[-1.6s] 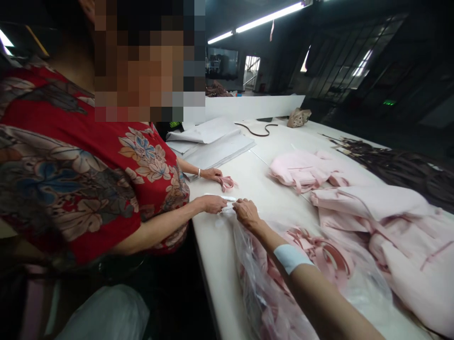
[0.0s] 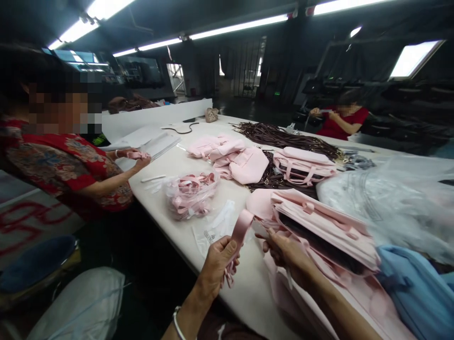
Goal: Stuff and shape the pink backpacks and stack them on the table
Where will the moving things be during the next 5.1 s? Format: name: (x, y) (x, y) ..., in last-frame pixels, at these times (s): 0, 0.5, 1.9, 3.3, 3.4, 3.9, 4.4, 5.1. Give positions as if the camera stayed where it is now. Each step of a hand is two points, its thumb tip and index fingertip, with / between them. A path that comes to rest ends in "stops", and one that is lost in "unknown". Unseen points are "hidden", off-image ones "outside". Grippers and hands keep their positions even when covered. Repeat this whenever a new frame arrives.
white paper strip: (261, 229) hidden (246, 269) (242, 277) (242, 276) (253, 273) (280, 269) hidden
folded pink strap: (238, 241) (255, 242) (245, 266) (248, 284) (248, 284) (256, 283) (265, 267) (352, 191)
pink backpack: (324, 230) (324, 230) (324, 230) (324, 230) (324, 230) (324, 230) (324, 230) (321, 216)
left hand: (236, 240)/(236, 249) (250, 242)/(247, 238) (241, 257)/(242, 260) (241, 274)/(244, 275) (242, 275)/(245, 276) (245, 281)/(257, 281) (278, 251)/(277, 254) (301, 186)/(306, 190)
right hand: (267, 230)/(261, 243) (247, 249)/(247, 251) (243, 257)/(244, 267) (245, 271)/(247, 273) (245, 265)/(249, 270) (256, 250)/(257, 250) (285, 275)/(275, 249) (354, 208)/(350, 199)

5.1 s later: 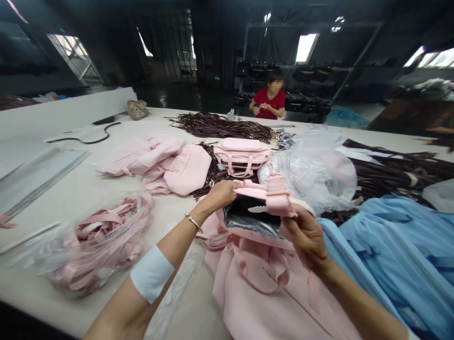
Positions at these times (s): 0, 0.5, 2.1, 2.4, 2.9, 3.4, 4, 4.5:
pink backpack: (261, 219) (266, 217) hidden (249, 146) stops
pink backpack: (211, 231) (211, 231) (221, 211) (220, 214) (219, 207) (227, 223) (222, 231) (223, 220)
pink strap bundle with white band: hidden hidden (232, 212) (229, 207) (247, 195) (246, 211) (214, 245) hidden
left hand: (236, 194)/(242, 195) (234, 191)/(246, 189) (202, 240)/(205, 232) (215, 248)/(217, 237) (212, 228)/(215, 228) (217, 219)/(216, 220) (199, 211)/(199, 214) (205, 216)/(207, 218)
right hand: (282, 217)/(277, 207) (263, 208)/(261, 207) unknown

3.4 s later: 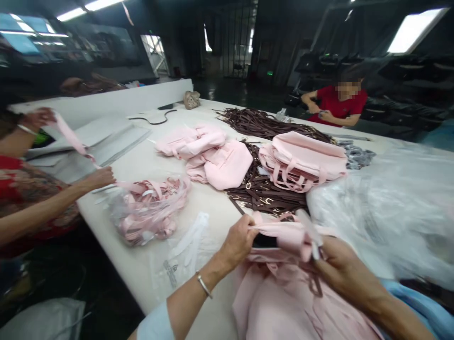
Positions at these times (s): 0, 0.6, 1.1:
pink backpack: (277, 246) (266, 250) (265, 235)
pink strap bundle with white band: (302, 238) (242, 252) hidden
left hand: (256, 229)/(254, 230) (236, 212)/(235, 216) (241, 220)/(242, 222)
right hand: (300, 247)/(292, 238) (256, 261)/(252, 257) (261, 231)/(252, 218)

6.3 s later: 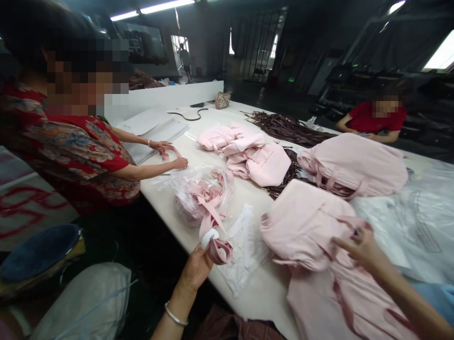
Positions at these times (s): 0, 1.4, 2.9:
pink strap bundle with white band: (215, 244) (387, 314) (283, 204)
pink backpack: hidden (296, 197) (296, 211)
left hand: (210, 240)/(214, 237) (292, 220)/(296, 215) (263, 184)/(265, 183)

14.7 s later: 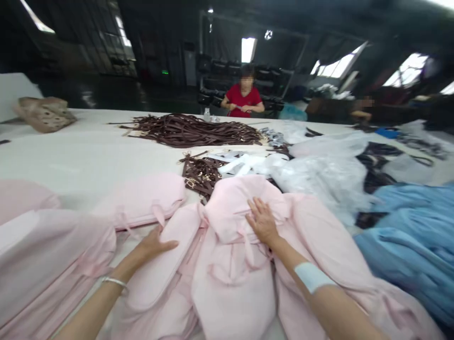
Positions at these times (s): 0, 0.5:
pink backpack: (243, 208) (273, 212)
pink backpack: (167, 255) (139, 268)
left hand: (179, 242)/(170, 229) (172, 219)/(145, 208)
right hand: (250, 215)/(250, 202) (390, 272)/(366, 247)

